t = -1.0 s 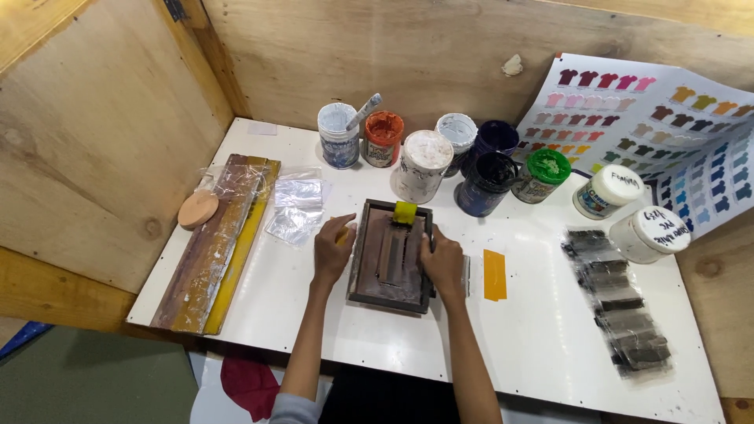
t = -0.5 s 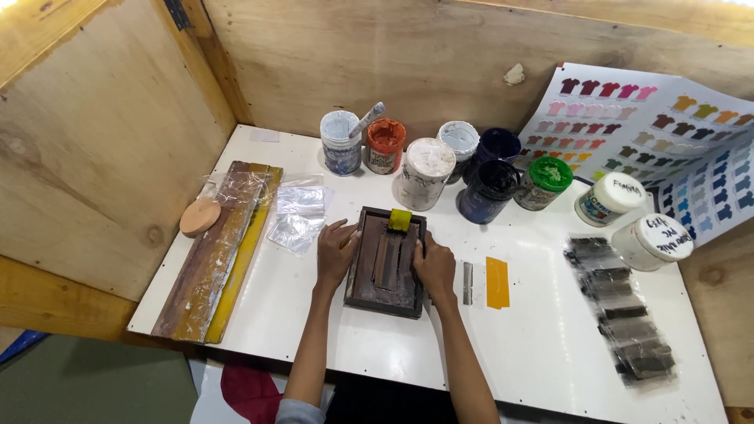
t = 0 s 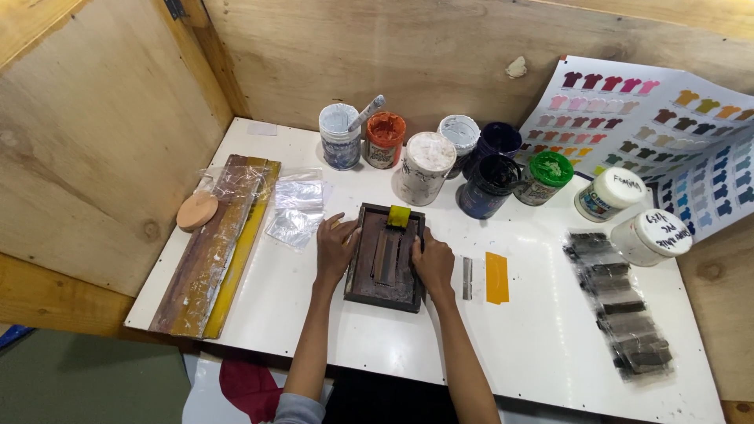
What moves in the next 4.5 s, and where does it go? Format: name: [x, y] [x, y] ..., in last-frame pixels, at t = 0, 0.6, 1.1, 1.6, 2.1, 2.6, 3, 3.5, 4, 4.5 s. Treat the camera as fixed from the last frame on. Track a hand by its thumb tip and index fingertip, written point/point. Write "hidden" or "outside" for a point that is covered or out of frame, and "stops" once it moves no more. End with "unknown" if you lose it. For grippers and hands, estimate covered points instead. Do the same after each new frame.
small yellow squeegee: [398, 217] [398, 217] [396, 217] [394, 225] [392, 226] [392, 225] [391, 226] [388, 232] [386, 242] [384, 255]
right hand: [418, 238]/[425, 232] [416, 235]/[429, 223] [403, 224]/[407, 208] [400, 230]/[403, 218] [399, 232]/[400, 221] [399, 228]/[398, 222] [398, 230]/[399, 226] [401, 239]/[394, 232] [402, 250]/[393, 244] [399, 263]/[391, 257]

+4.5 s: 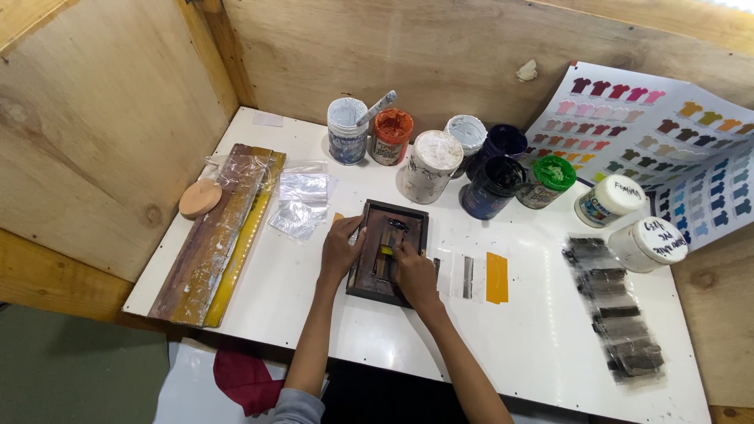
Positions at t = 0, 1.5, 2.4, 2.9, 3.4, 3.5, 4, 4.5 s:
small yellow squeegee: [388, 251] [387, 273] [392, 264] [388, 271] [388, 266] [390, 263] [391, 249] [392, 239]
left hand: [364, 230]/[364, 218] [369, 287]/[356, 246] [408, 303]/[355, 253] [407, 304]/[359, 255] [405, 304]/[359, 255] [407, 305]/[359, 254] stops
right hand: [403, 260]/[395, 254] [402, 278]/[395, 274] [403, 270]/[397, 262] [393, 278]/[392, 267] [394, 274]/[395, 262] [394, 271]/[396, 259] [394, 256]/[396, 243] [399, 247]/[398, 236]

